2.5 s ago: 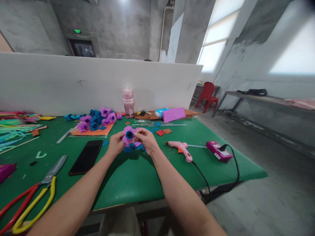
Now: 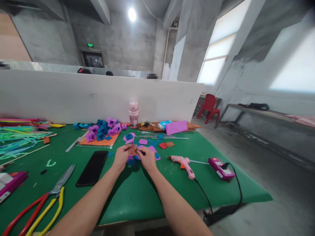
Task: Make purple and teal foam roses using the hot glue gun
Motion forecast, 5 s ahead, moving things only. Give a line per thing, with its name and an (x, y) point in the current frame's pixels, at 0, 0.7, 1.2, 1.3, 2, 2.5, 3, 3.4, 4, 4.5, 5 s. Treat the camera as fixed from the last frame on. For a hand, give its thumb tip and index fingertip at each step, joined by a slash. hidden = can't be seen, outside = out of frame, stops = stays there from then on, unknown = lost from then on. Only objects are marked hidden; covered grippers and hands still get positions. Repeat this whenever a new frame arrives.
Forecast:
purple foam petal: hidden hidden hidden hidden hidden hidden hidden hidden (150, 151) (154, 152) (158, 169)
left hand: (137, 147)/(136, 147) (134, 145)/(132, 144) (135, 149)/(133, 152) (135, 149)/(132, 152) (135, 150)/(131, 154) (134, 150)/(131, 154) (134, 150)/(132, 154) (134, 150)/(130, 154) (135, 150)/(133, 152) (128, 151)/(130, 151) (144, 165)/(144, 164)
right hand: (137, 151)/(135, 153) (155, 158)/(153, 161) (151, 156)/(152, 155) (152, 156)/(152, 155) (151, 156)/(150, 157) (150, 157)/(150, 157) (149, 157)/(150, 158) (149, 158)/(150, 158) (152, 148)/(152, 151) (158, 149)/(158, 151) (164, 167)/(162, 167)

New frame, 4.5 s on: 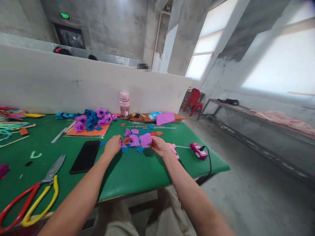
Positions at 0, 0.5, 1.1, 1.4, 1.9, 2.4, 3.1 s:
purple foam petal: (146, 140) (150, 152) (144, 168) (141, 171) (140, 175) stops
left hand: (120, 140)/(122, 140) (138, 150)/(138, 150) (138, 168)/(133, 160) (135, 169)/(132, 163) (136, 172)/(134, 173) (138, 173)/(136, 174) (140, 174)/(140, 175)
right hand: (149, 137)/(149, 139) (155, 150)/(153, 151) (152, 160)/(143, 165) (145, 167)/(140, 170) (146, 171)/(139, 171) stops

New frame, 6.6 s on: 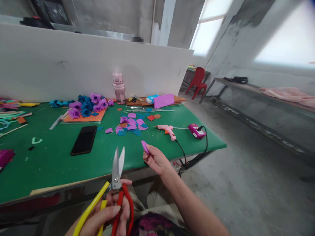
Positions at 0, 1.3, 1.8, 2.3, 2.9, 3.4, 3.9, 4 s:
red and yellow scissors: (115, 186) (126, 183) (126, 183) (128, 183) (128, 183) (128, 182) (129, 178) (128, 177)
left hand: (119, 203)/(129, 183) (127, 199)/(138, 177) (127, 199)/(138, 178) (128, 199)/(140, 178) (129, 199)/(141, 179) (129, 199)/(141, 179) (132, 191)/(140, 173) (133, 187)/(140, 171)

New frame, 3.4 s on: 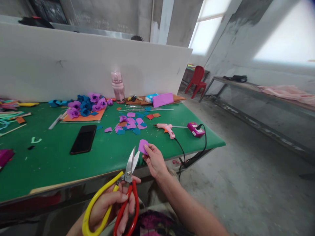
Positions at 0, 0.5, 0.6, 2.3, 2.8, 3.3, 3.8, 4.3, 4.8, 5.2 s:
red and yellow scissors: (127, 179) (128, 176) (127, 175) (128, 182) (129, 182) (130, 181) (122, 173) (110, 160) (109, 155) (108, 144)
purple foam petal: (143, 146) (140, 148) (140, 149) (144, 144) (144, 145) (144, 145) (145, 147) (129, 161) (129, 159) (145, 149)
left hand: (128, 196)/(140, 176) (131, 189)/(139, 170) (132, 185)/(140, 169) (130, 197)/(141, 182) (130, 196)/(142, 181) (131, 196)/(142, 179) (129, 182)/(131, 166) (126, 164)/(121, 153) (125, 160)/(118, 149) (122, 150)/(116, 141)

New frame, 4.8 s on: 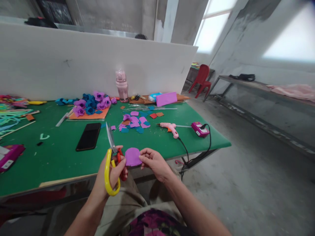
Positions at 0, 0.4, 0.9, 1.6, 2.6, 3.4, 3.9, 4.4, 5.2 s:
red and yellow scissors: (114, 152) (112, 141) (128, 173) (126, 175) (132, 176) (132, 176) (133, 176) (133, 176) (132, 173)
purple foam petal: (133, 157) (148, 147) (150, 142) (152, 142) (149, 142) stops
left hand: (129, 158)/(122, 147) (125, 147)/(120, 139) (128, 189)/(141, 172) (125, 194)/(140, 175) (130, 195)/(143, 178) (130, 194)/(144, 179) (131, 195)/(144, 180) (131, 194)/(145, 178) (131, 190)/(143, 174)
right hand: (139, 156)/(140, 156) (151, 146)/(154, 148) (152, 145)/(155, 145) (153, 145)/(154, 145) (152, 146)/(155, 148) (152, 147)/(156, 150) (152, 147)/(156, 150) (152, 146)/(156, 150) (148, 148)/(150, 148)

